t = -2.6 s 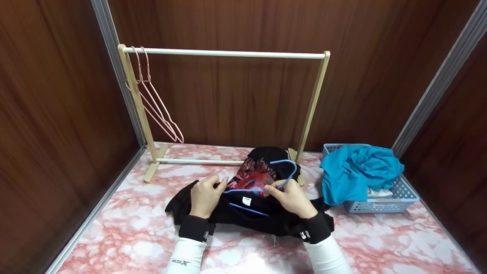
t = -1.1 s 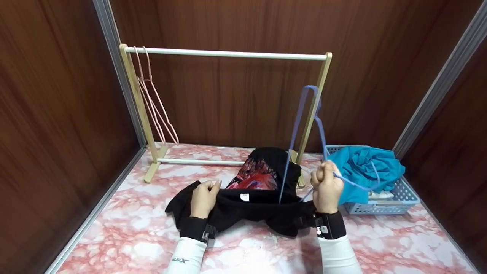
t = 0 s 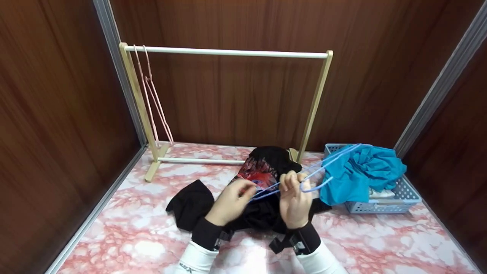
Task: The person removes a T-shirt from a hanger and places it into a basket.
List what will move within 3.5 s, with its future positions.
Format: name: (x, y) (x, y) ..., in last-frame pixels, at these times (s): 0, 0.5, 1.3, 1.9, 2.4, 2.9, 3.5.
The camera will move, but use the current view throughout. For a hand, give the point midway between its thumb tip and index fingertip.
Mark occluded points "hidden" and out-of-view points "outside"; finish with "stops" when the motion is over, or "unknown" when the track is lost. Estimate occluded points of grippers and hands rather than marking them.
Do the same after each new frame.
black T-shirt with red print: (253, 201) (253, 201) (247, 198) (273, 191) (268, 195) (272, 190) hidden
blue hanger: (304, 178) (272, 166) (222, 140) (217, 137) (206, 130) (200, 108) hidden
left hand: (260, 187) (247, 186) (207, 171) (208, 169) (210, 160) (205, 130) unknown
right hand: (300, 175) (279, 172) (259, 210) (298, 161) (275, 187) (285, 185) unknown

